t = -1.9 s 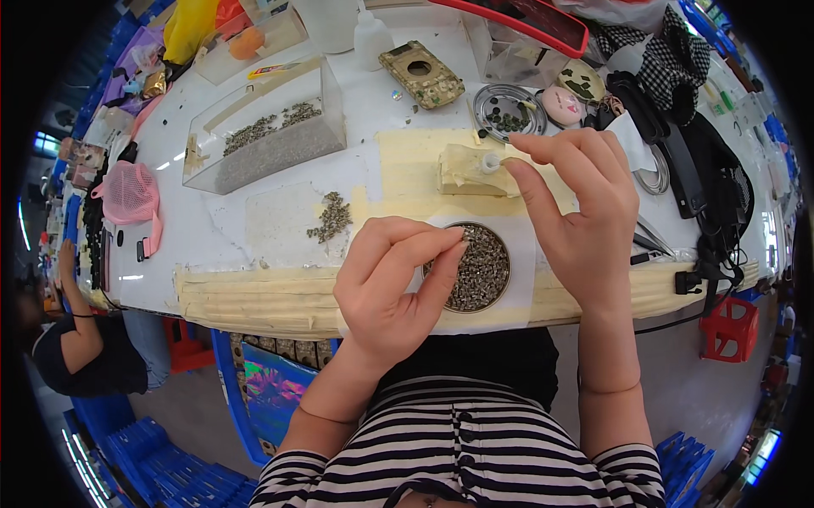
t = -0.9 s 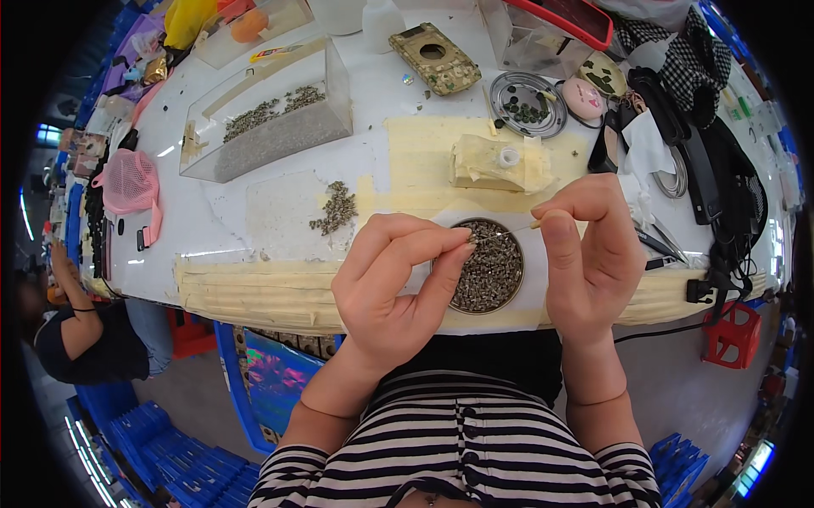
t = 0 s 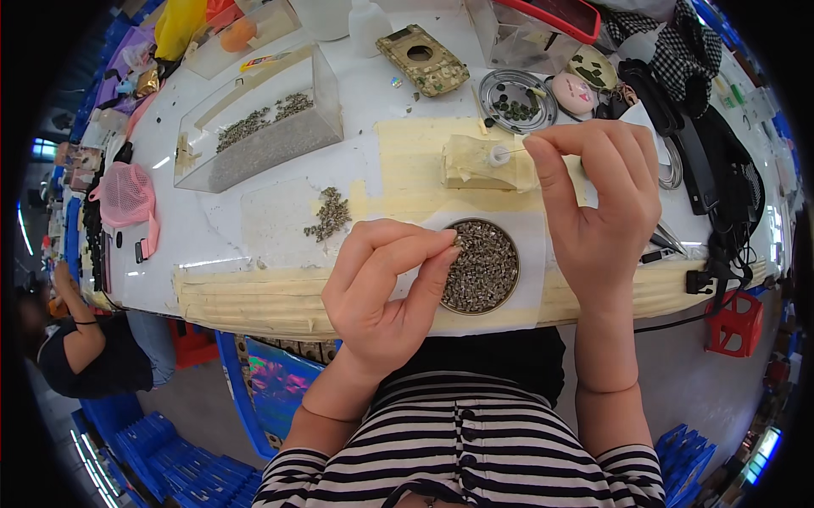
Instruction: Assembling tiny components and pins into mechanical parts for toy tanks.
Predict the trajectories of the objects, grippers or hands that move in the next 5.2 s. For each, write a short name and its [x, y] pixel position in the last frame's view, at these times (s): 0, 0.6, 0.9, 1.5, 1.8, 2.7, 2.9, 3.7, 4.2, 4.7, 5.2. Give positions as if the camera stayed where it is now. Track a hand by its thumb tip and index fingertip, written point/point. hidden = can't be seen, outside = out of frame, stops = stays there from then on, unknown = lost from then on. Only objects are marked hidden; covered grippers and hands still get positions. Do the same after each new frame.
tiny camouflage tank component: [457, 241] [457, 244] [460, 246] [470, 248] [471, 247] [475, 246] [471, 246] [477, 252] [482, 252] [478, 252] [475, 252]
left hand: [448, 248]/[444, 234] [446, 251]/[445, 236] [450, 255]/[448, 240] [454, 256]/[456, 241] [466, 272]/[474, 259] [459, 251]/[460, 238] [453, 253]/[454, 240] [458, 259]/[463, 247] [466, 258]/[468, 244] [470, 268]/[475, 257] [458, 260]/[460, 247]
right hand: [533, 145]/[547, 140] [470, 263]/[470, 242] [474, 268]/[473, 242] [475, 273]/[477, 245] [475, 277]/[480, 262] [478, 266]/[483, 244] [478, 265]/[480, 242] [480, 270]/[481, 247] [489, 269]/[492, 251] [482, 270]/[485, 250] [475, 272]/[476, 245]

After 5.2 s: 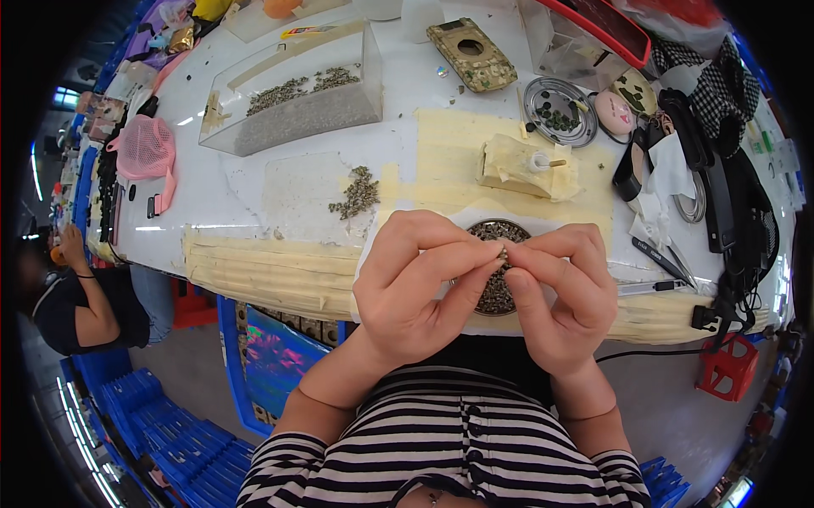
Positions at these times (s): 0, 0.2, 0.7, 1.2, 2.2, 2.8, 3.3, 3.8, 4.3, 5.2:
left hand: [485, 258]/[492, 245] [490, 261]/[500, 250] [486, 252]/[490, 240] [492, 260]/[501, 246] [497, 278]/[508, 259] [489, 256]/[497, 244] [487, 268]/[499, 257] [486, 264]/[498, 253] [491, 258]/[500, 246] [487, 263]/[495, 253]
right hand: [500, 273]/[507, 246] [499, 273]/[506, 252] [505, 273]/[511, 246] [504, 275]/[516, 256] [513, 264]/[523, 267] [514, 264]/[519, 254] [505, 269]/[507, 252] [507, 262]/[517, 259] [511, 256]/[520, 260] [502, 270]/[510, 257]

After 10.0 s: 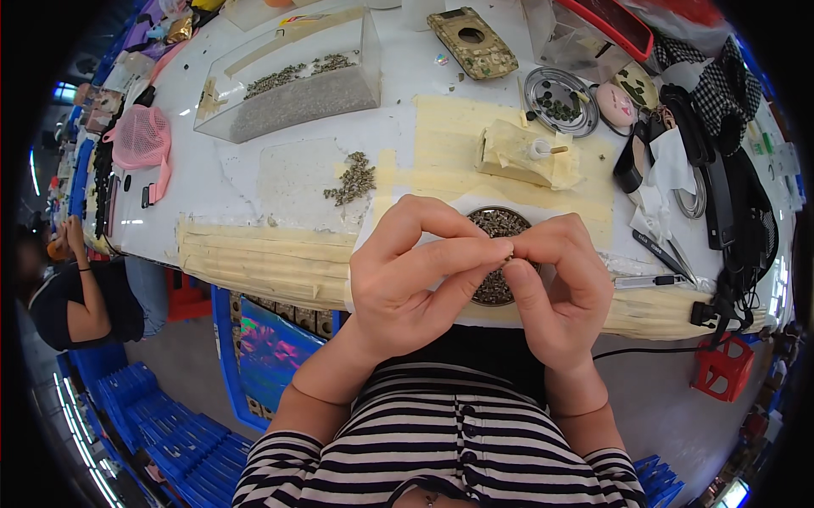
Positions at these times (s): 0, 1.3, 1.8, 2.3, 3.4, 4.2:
tiny camouflage tank component: [509, 257] [508, 254] [501, 248] [497, 244] [498, 252] [504, 241]
left hand: [487, 259]/[501, 243] [485, 257]/[498, 238] [479, 252]/[487, 237] [477, 251]/[485, 236] [481, 259]/[494, 243] [479, 247]/[485, 231]
right hand: [497, 264]/[506, 247] [498, 266]/[509, 243] [499, 266]/[509, 244] [518, 394]/[511, 378] [515, 273]/[511, 259] [502, 255]/[511, 235]

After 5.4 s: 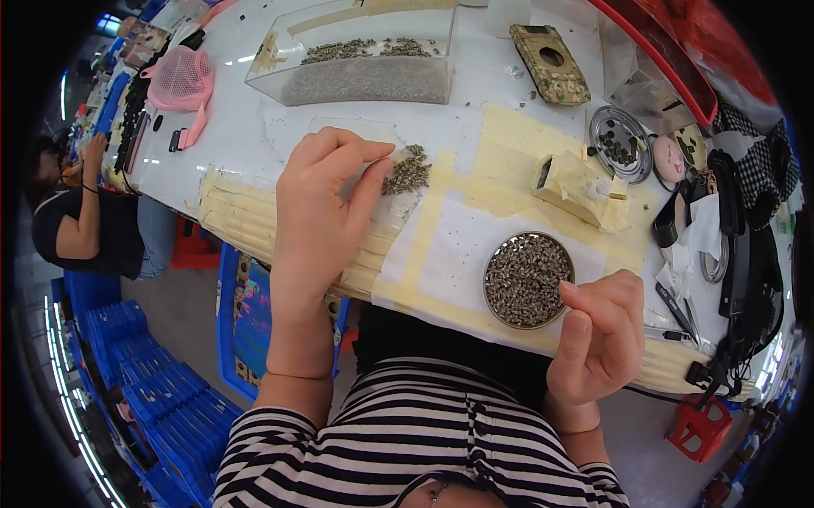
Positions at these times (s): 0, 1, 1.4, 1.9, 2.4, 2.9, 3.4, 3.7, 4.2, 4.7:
tiny camouflage tank component: hidden [514, 255] [519, 271] [529, 279] [530, 279] [534, 277] [530, 273] [541, 284] [542, 281] [535, 279]
left hand: [377, 164]/[383, 148] [488, 257]/[510, 234] [496, 275]/[514, 259] [509, 282]/[521, 264] [503, 279]/[518, 266] [515, 295]/[525, 270] [510, 282]/[517, 261] [521, 280]/[533, 270] [522, 280]/[536, 269] [513, 277]/[530, 268]
right hand: [558, 306]/[563, 290] [523, 286]/[542, 277] [521, 285]/[536, 277] [534, 287]/[546, 282] [532, 285]/[546, 279] [536, 281]/[553, 279] [537, 280]/[549, 274] [539, 291]/[546, 279] [543, 289]/[552, 271] [549, 289]/[562, 282]

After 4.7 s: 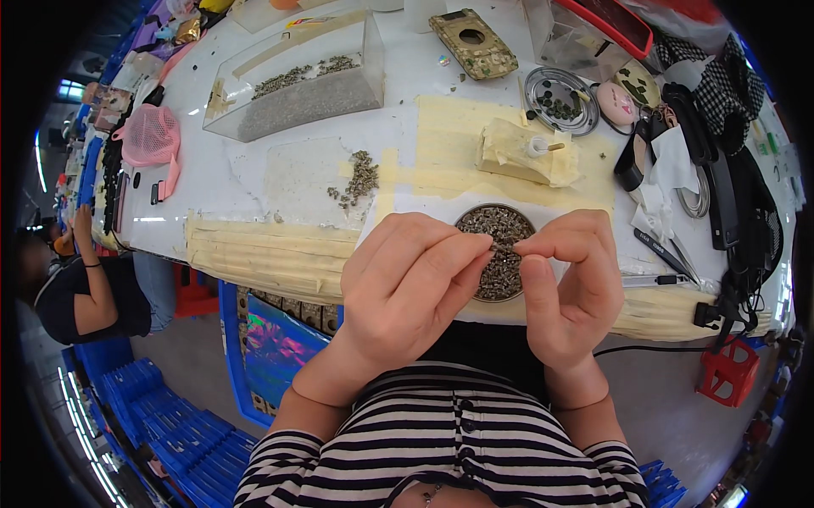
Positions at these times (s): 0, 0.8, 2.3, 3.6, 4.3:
right hand: [510, 256]/[520, 246] [498, 252]/[499, 240] [498, 254]/[503, 242] [494, 249]/[492, 229] [495, 248]/[500, 233]

